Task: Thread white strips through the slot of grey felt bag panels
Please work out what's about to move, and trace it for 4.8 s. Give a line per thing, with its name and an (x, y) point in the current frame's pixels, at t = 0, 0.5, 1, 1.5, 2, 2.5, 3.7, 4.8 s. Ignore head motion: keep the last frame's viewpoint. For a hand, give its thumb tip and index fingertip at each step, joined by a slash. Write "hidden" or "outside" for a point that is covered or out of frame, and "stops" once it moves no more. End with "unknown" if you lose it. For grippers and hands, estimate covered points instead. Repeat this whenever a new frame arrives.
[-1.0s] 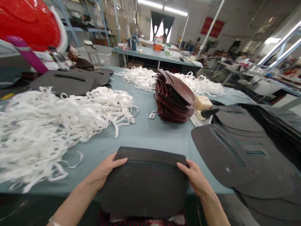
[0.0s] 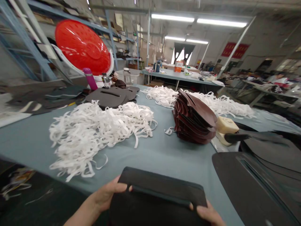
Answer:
grey slotted bag panel: (158, 204) (153, 203) (157, 198) (155, 200) stops
white strip: (136, 141) (136, 141) (136, 141) (136, 141) (155, 154) (153, 162) (161, 167) (158, 167)
left hand: (127, 189)/(137, 179) (137, 168)/(137, 163) (131, 160)/(129, 157) (132, 144)/(137, 138) (146, 135)/(151, 133) (163, 176)/(162, 177) (137, 161)/(136, 164) (137, 161)/(134, 165)

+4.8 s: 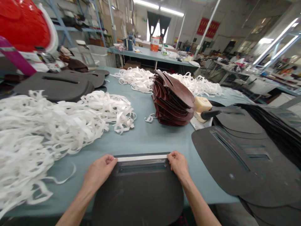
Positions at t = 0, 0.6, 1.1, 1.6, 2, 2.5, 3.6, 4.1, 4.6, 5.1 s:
grey slotted bag panel: (140, 191) (138, 190) (127, 186) (126, 185) (125, 188) (131, 189) (129, 190) (130, 192) (129, 190) (118, 191)
white strip: (142, 158) (141, 156) (134, 154) (144, 155) (144, 156) (141, 156) (149, 157) (142, 156) (142, 159) (135, 156)
left hand: (116, 158)/(114, 163) (122, 171)/(126, 159) (116, 163)/(119, 154) (114, 162)/(117, 153) (115, 162)/(118, 149) (115, 162)/(118, 150) (118, 163)/(125, 152) (128, 162)/(133, 154) (123, 163)/(128, 153) (98, 166)/(107, 156)
right hand: (169, 155)/(170, 160) (155, 162)/(152, 156) (136, 152)/(141, 153) (127, 149)/(125, 150) (122, 155)/(117, 152) (163, 161)/(158, 161) (130, 155)/(124, 155) (155, 164)/(147, 160) (156, 171)/(154, 165) (150, 160)/(156, 158)

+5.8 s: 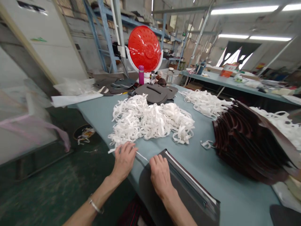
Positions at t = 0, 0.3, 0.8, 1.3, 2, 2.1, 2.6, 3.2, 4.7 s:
grey slotted bag panel: (176, 195) (176, 195) (180, 205) (178, 204) (177, 204) (177, 204) (177, 204) (177, 204) (175, 199)
white strip: (140, 155) (165, 185) (186, 193) (185, 193) (190, 206) (187, 200) (184, 187) (184, 185) (183, 182)
left hand: (135, 153)/(139, 150) (139, 147)/(143, 143) (168, 174)/(173, 173) (162, 168)/(168, 163) (183, 200)/(179, 205) (173, 184)/(171, 189) (166, 165)/(164, 167) (164, 163)/(163, 166) (179, 196)/(182, 178)
right hand: (153, 164)/(150, 166) (182, 203)/(180, 209) (211, 222)/outside (209, 221)/(205, 223) (209, 222)/outside (213, 222)/(206, 223) (210, 213)/(206, 219) (210, 210)/(208, 219) (211, 213)/(209, 213)

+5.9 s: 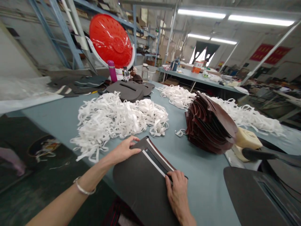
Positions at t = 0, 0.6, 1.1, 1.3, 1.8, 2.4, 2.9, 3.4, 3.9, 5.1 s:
white strip: (155, 164) (155, 164) (155, 168) (154, 167) (159, 176) (160, 178) (155, 172) (149, 163) (146, 157) (151, 166)
left hand: (141, 149)/(140, 141) (143, 150)/(145, 143) (141, 150)/(141, 142) (142, 153)/(143, 149) (142, 156)/(143, 154) (143, 160)/(147, 158) (140, 158)/(145, 157) (139, 157)/(143, 157) (139, 156)/(144, 155) (143, 162)/(148, 160)
right hand: (168, 177)/(167, 177) (160, 171)/(160, 170) (164, 180)/(166, 184) (164, 178)/(165, 183) (149, 157)/(146, 155) (148, 161)/(146, 160) (167, 191)/(164, 185) (153, 166)/(151, 165) (149, 157)/(148, 158) (157, 176)/(153, 172)

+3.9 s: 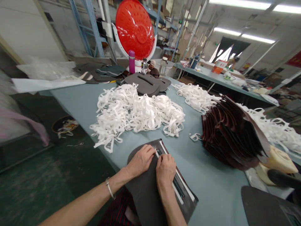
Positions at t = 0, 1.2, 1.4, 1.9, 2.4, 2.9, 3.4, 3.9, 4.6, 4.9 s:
white strip: (159, 157) (164, 168) (174, 188) (171, 181) (170, 178) (170, 175) (170, 175) (174, 182) (166, 168) (165, 184)
left hand: (152, 155)/(157, 155) (156, 161)/(161, 160) (155, 162)/(161, 160) (156, 161)/(161, 160) (158, 166)/(164, 160) (154, 159)/(159, 159) (154, 160)/(161, 156) (164, 179)/(169, 170) (184, 197)/(186, 183) (166, 188)/(167, 168)
right hand: (162, 157)/(161, 158) (169, 179)/(164, 174) (164, 170)/(161, 166) (184, 214)/(180, 201) (183, 214)/(178, 198) (181, 213)/(178, 198) (182, 212)/(177, 198) (192, 209)/(187, 199) (193, 203)/(187, 199) unknown

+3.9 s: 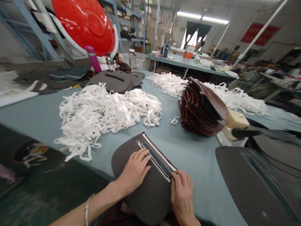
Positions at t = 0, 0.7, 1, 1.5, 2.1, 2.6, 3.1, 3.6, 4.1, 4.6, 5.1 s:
grey slotted bag panel: (147, 176) (146, 175) (150, 169) (151, 161) (150, 159) (149, 162) (144, 157) stops
white strip: (156, 164) (148, 155) (149, 168) stops
white strip: hidden hidden hidden hidden (102, 144) (162, 151) (152, 173) (139, 171) (139, 169) stops
left hand: (148, 165)/(152, 156) (168, 173)/(169, 161) (152, 172)/(150, 155) (136, 156)/(144, 150) (83, 150)/(90, 139) (124, 154)/(128, 149) (147, 169)/(145, 176) (118, 164)/(119, 168) (115, 161)/(116, 164) (115, 161)/(116, 163) (120, 174)/(127, 164)

